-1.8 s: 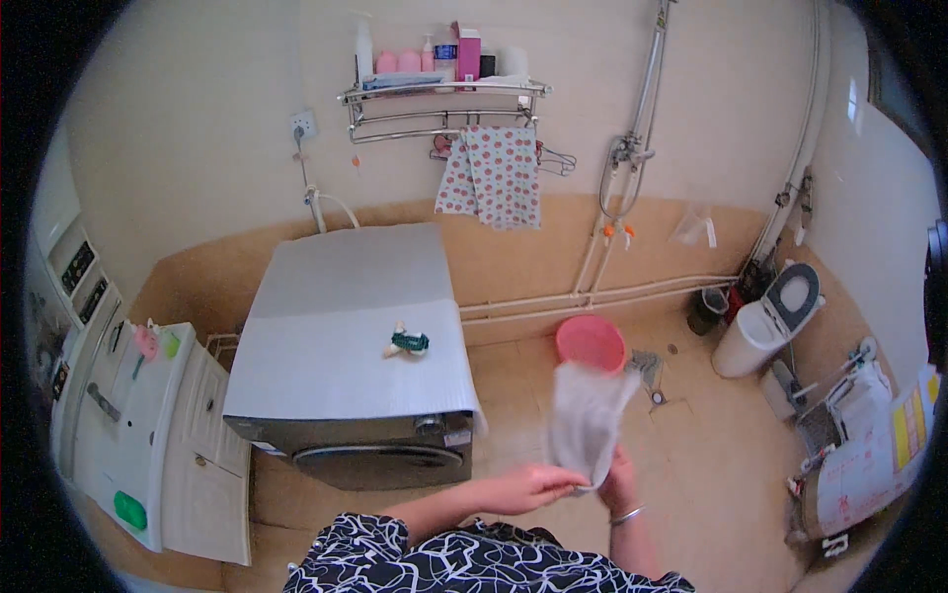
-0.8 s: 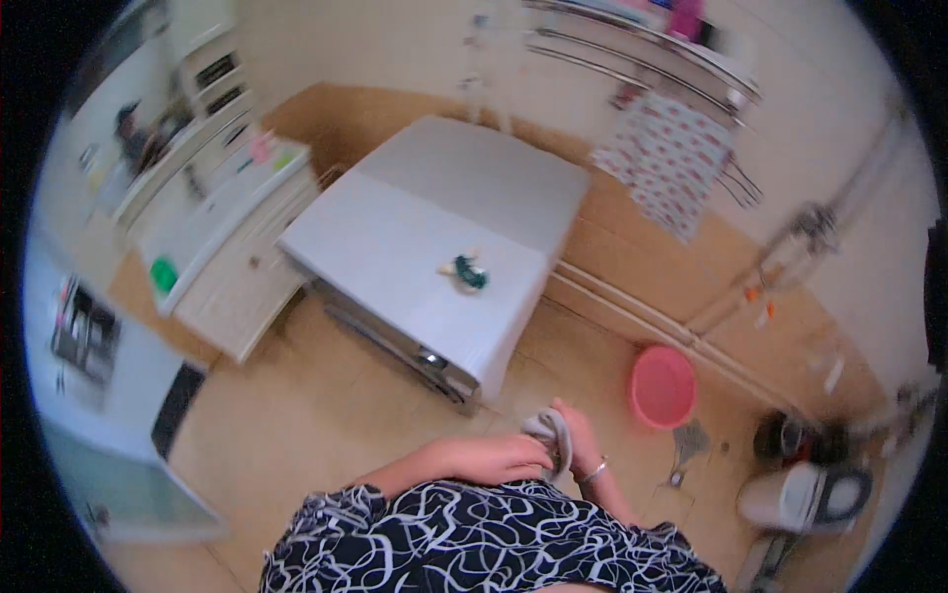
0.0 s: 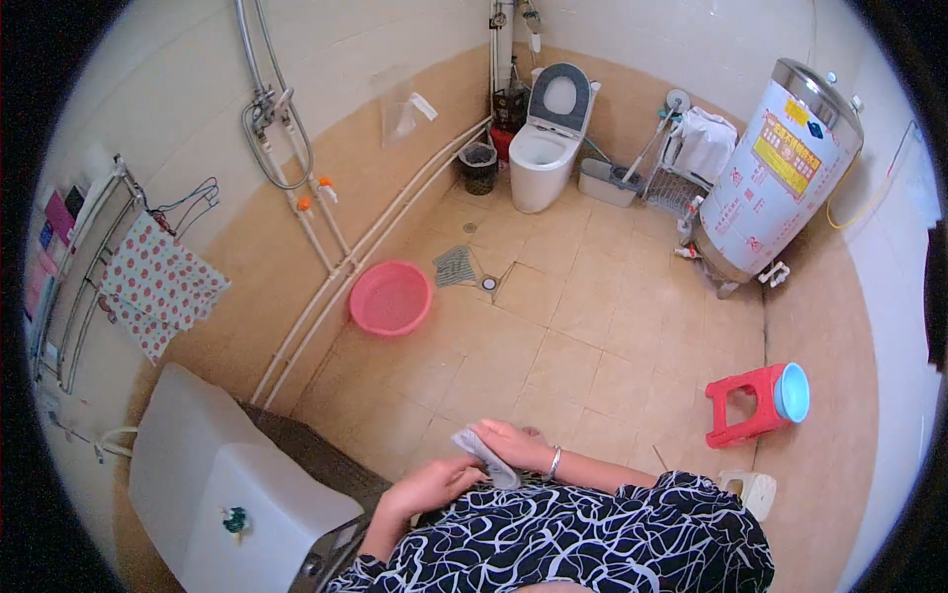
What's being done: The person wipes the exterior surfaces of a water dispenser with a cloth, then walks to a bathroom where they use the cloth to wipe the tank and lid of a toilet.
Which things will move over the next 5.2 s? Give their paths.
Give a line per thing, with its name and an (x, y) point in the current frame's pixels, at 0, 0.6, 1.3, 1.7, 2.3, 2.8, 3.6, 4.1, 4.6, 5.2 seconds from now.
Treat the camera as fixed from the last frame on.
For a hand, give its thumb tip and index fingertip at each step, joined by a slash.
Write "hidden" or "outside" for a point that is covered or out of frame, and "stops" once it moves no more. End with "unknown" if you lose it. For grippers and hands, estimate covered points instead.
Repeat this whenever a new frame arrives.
light gray cloth: (487, 458) (399, 431) (239, 577) (234, 559) stops
white toilet lid with gray padded seat: (561, 96) (561, 96) (561, 96) (561, 96) (561, 96) (561, 96) (561, 96) (561, 96) (559, 95) (538, 122)
left hand: (481, 478)/(484, 465) (392, 443)/(379, 433) (228, 578)/(212, 582) (346, 423)/(343, 418) (468, 287)/(462, 289) (505, 238)/(498, 240) (540, 212)/(534, 219) (537, 160)/(535, 163) (553, 116)/(550, 120) (545, 94)/(541, 102)
right hand: (473, 430)/(467, 438) (452, 428)/(434, 414) (432, 493)/(430, 489) (503, 434)/(510, 434) (577, 319)/(577, 323) (577, 244)/(580, 249) (599, 180)/(601, 185) (583, 123)/(585, 126) (577, 78)/(584, 73) (559, 108)/(555, 101)

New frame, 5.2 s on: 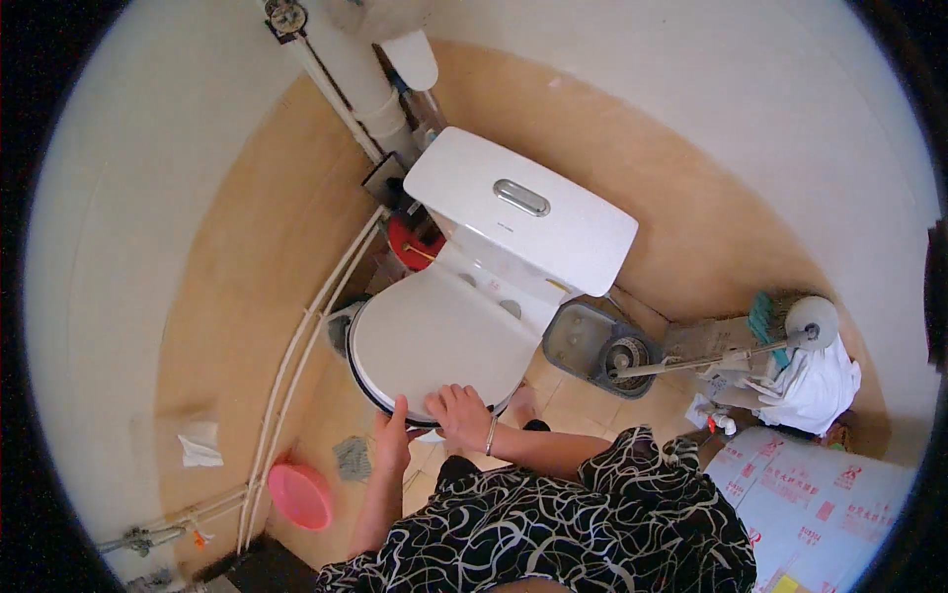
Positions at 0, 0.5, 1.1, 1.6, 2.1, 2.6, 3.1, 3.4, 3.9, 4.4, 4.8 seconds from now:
white toilet lid with gray padded seat: (434, 344) (450, 298) (507, 248) (489, 260) stops
left hand: (399, 397)/(401, 392) (466, 360)/(458, 344) (439, 478)/(429, 471) (460, 581)/(459, 571) outside/(450, 588) (378, 592)/(387, 588) outside outside outside outside outside
right hand: (443, 423)/(436, 401) (499, 353)/(497, 322) (555, 258)/(574, 218) (410, 508)/(407, 492) (414, 541)/(417, 533) (382, 549)/(395, 538) (390, 564)/(404, 551) (388, 560)/(393, 544) (347, 569)/(348, 565) (315, 573)/(318, 565) (312, 564)/(315, 558)

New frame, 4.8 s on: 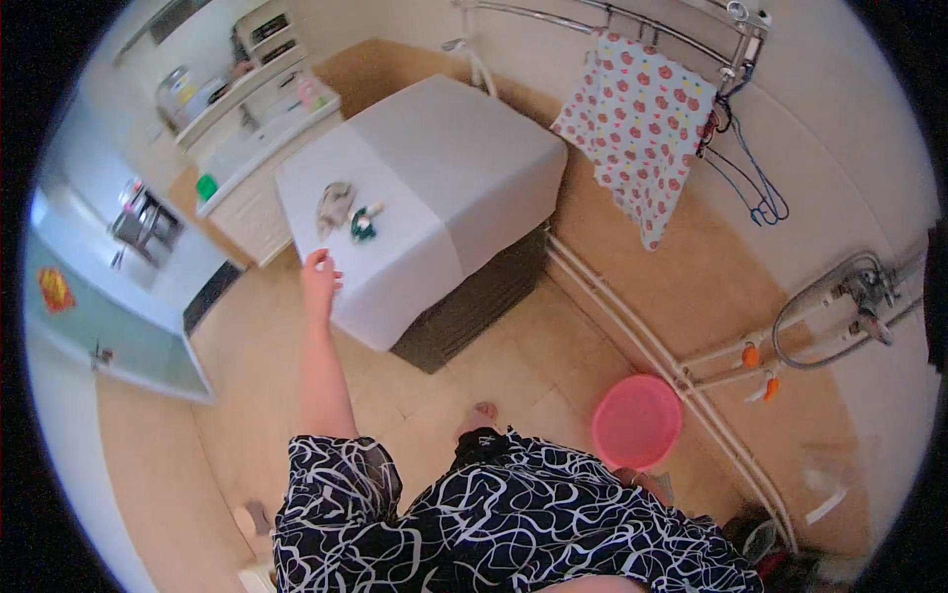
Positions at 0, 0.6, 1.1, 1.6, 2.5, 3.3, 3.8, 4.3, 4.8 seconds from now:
green striped cloth: (661, 486) (661, 486) (661, 486) (661, 486) (661, 486) (661, 486) (654, 505) outside outside
left hand: (329, 258)/(327, 252) (328, 189)/(331, 188) (400, 183)/(390, 164) (557, 468)/(566, 456) (593, 507)/(604, 507) (609, 498)/(613, 504) (613, 502)/(616, 507) (610, 560)/(617, 557) outside
right hand: (610, 482)/(612, 484) (542, 484)/(540, 492) (505, 517)/(505, 522) (496, 576)/(492, 575) (612, 549)/(611, 548) (616, 506)/(618, 500) (650, 517)/(649, 516) outside outside

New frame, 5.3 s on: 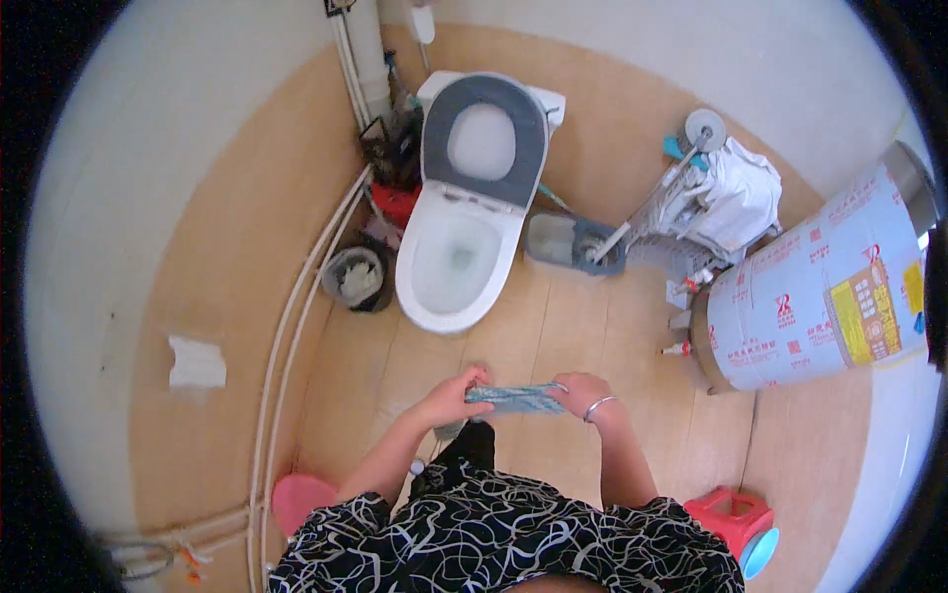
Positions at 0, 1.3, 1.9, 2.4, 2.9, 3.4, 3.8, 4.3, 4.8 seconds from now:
green striped cloth: (517, 399) (574, 74) (539, 118) (542, 117) (462, 115) (449, 114) (451, 106) (537, 111) (468, 111)
white toilet lid with gray padded seat: (483, 139) (483, 139) (468, 142) (467, 166) (449, 270) (453, 296) (449, 260) stops
left hand: (489, 409)/(480, 390) (584, 99)/(577, 87) (547, 119)/(538, 117) (493, 143)/(466, 120) (436, 297)/(411, 309) (428, 333)/(426, 352) (470, 191)/(455, 176) (541, 172)/(539, 159) (524, 158)/(522, 146)
right hand: (549, 396)/(559, 394) (592, 65)/(588, 66) (544, 104)/(537, 94) (532, 124)/(529, 110) (460, 125)/(447, 111) (437, 116)/(428, 105) (426, 92)/(420, 86) (535, 115)/(523, 103) (473, 123)/(458, 114)

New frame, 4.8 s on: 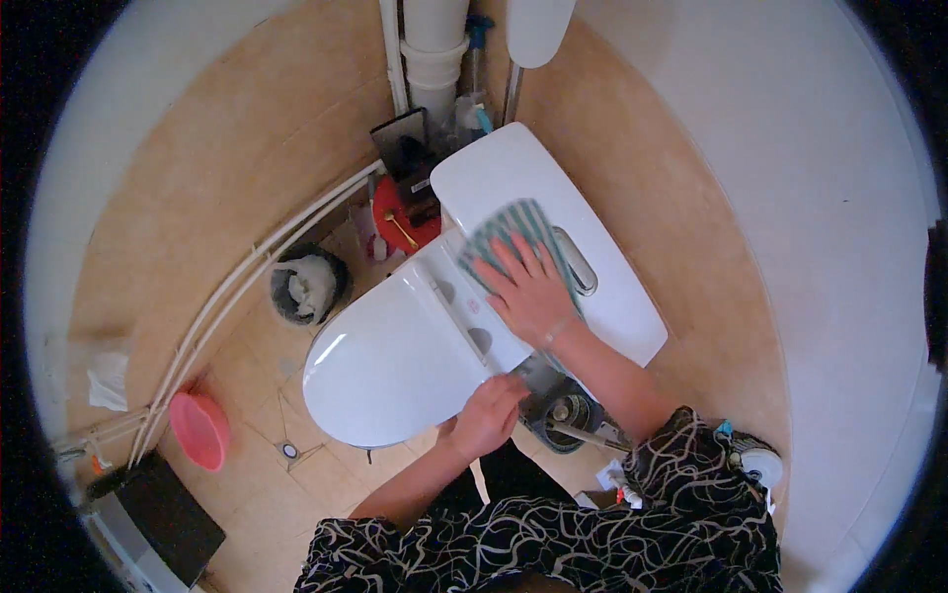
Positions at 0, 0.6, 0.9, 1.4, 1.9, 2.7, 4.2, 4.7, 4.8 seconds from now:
green striped cloth: (514, 255) (540, 188) (605, 277) (559, 316) (465, 308) (363, 412) (518, 353) (524, 377) (543, 387)
left hand: (515, 409)/(527, 394) (583, 282)/(577, 245) (627, 373)/(624, 341) (550, 379)/(545, 361) (477, 371)/(473, 361) (395, 449)/(396, 446) (430, 430)/(429, 428) (424, 435)/(423, 434) (419, 435)/(418, 435)
right hand: (496, 297)/(484, 263) (527, 184)/(525, 153) (602, 278)/(609, 244) (553, 355)/(537, 328) (459, 332)/(451, 306) (366, 438)/(348, 424) (523, 362)/(516, 350) (519, 382)/(514, 374) (537, 400)/(536, 397)

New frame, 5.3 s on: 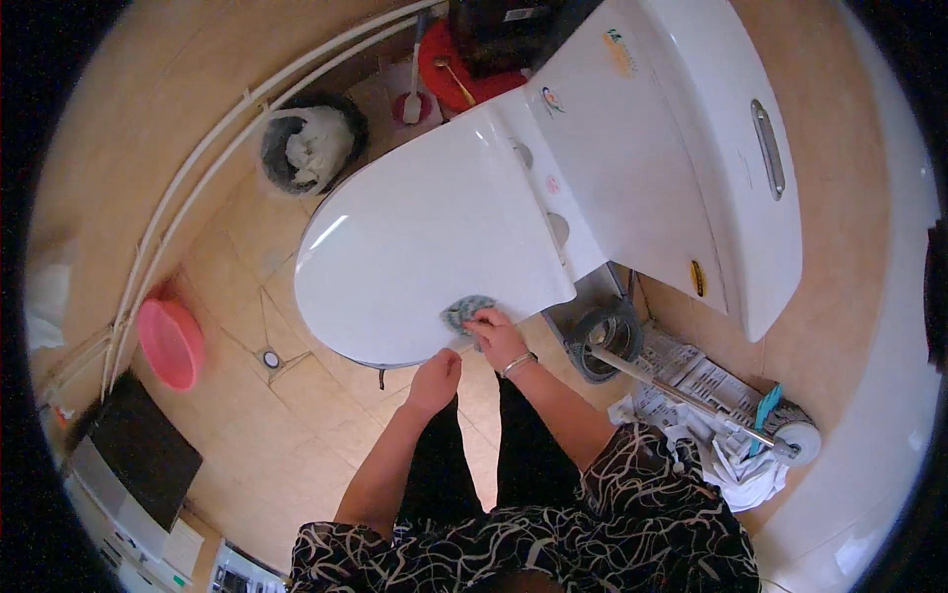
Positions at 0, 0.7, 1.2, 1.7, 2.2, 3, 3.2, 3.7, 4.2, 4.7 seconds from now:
green striped cloth: (468, 314) (431, 364) (481, 219) (378, 333) (349, 241) (595, 352) (598, 332) (350, 423) (344, 544) (283, 546)
left hand: (459, 363)/(456, 361) (446, 424)/(444, 424) (434, 358)/(433, 354) (408, 387)/(409, 388) (400, 370)/(405, 376) (400, 365)/(409, 374) (425, 388)/(429, 390) (385, 459)/(384, 436) (366, 569)/(355, 555) (307, 549)/(288, 538)
right hand: (482, 329)/(472, 320) (449, 361)/(428, 343) (454, 229)/(474, 198) (401, 353)/(380, 343) (360, 266)/(346, 248) (604, 353)/(599, 344) (605, 335)/(601, 318) (361, 424)/(332, 402) (316, 523)/(324, 516) (280, 561)/(285, 552)

